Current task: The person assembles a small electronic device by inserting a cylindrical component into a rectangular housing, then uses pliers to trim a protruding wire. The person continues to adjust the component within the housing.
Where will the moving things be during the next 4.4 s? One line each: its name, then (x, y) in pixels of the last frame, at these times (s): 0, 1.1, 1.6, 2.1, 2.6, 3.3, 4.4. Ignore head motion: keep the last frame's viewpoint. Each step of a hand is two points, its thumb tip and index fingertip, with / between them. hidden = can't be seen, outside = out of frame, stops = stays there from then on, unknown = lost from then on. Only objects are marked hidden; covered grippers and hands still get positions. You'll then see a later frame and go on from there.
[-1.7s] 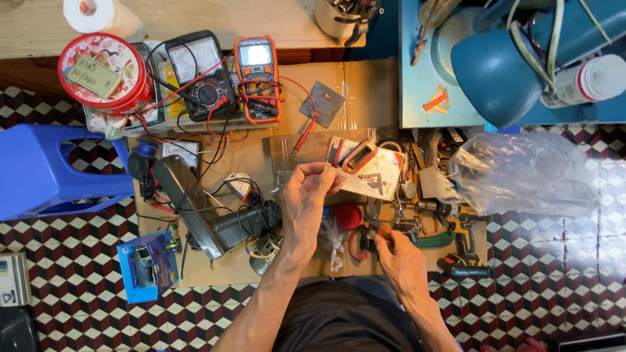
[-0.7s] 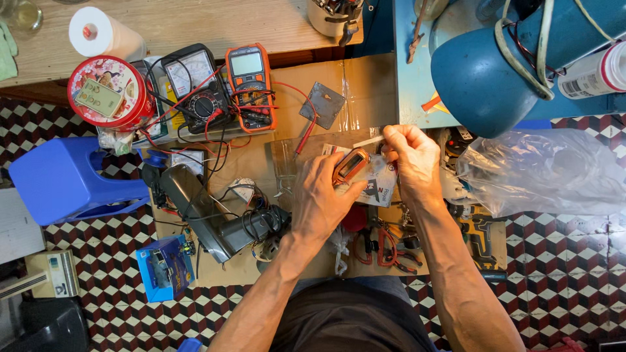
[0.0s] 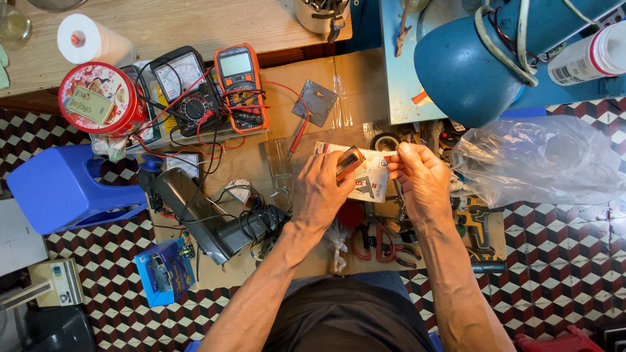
copper coil on rectangular bobbin: (346, 163) (346, 173) (346, 176) (345, 180) (346, 180) (347, 185) (348, 192)
thin pale strip: (387, 154) (362, 165) (374, 167) (381, 171) (382, 175) (369, 188) (364, 200)
left hand: (349, 171)/(341, 158) (343, 180)/(347, 155) (341, 187)/(346, 164) (342, 189)/(347, 168) (344, 189)/(349, 167) (341, 198)/(347, 175) (341, 206)/(342, 175)
right hand: (407, 146)/(400, 149) (381, 160)/(379, 161) (396, 162)/(391, 164) (397, 168)/(392, 170) (397, 169)/(393, 171) (373, 193)/(371, 189) (373, 206)/(370, 196)

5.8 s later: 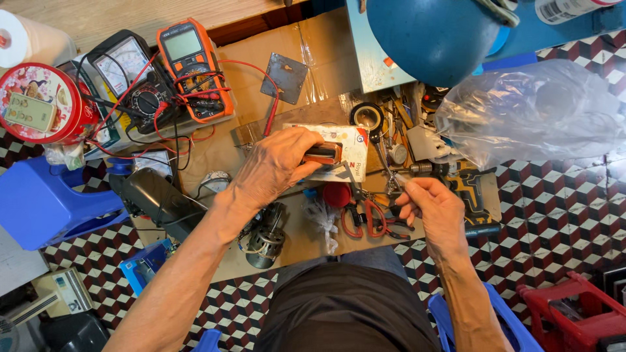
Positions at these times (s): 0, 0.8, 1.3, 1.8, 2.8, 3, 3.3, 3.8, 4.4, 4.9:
copper coil on rectangular bobbin: (321, 154) (317, 138) (317, 138) (317, 138) (317, 138) (317, 138) (317, 138) (309, 149) (309, 157) (309, 159)
thin pale strip: (400, 181) (336, 229) (334, 241) (334, 229) hidden hidden hidden hidden hidden hidden
orange-handled knife: hidden hidden hidden hidden (479, 194) (504, 229) (447, 167) (366, 131) (355, 151) (355, 151)
left hand: (319, 167)/(318, 141) (330, 219)/(343, 218) (341, 244)/(341, 234) (332, 228)/(333, 227) (377, 32)/(376, 39) (375, 26)/(375, 33) (301, 104)/(295, 85) (301, 164)/(302, 135) (299, 167)/(306, 141) (298, 167)/(306, 140)
right hand: (412, 185)/(405, 184) (371, 231)/(366, 232) (388, 209)/(395, 203) (405, 205)/(407, 197) (510, 241)/(495, 219) (489, 257)/(471, 222) (442, 173)/(418, 168) (370, 133)/(365, 129) (355, 154)/(353, 146) (355, 155)/(356, 150)

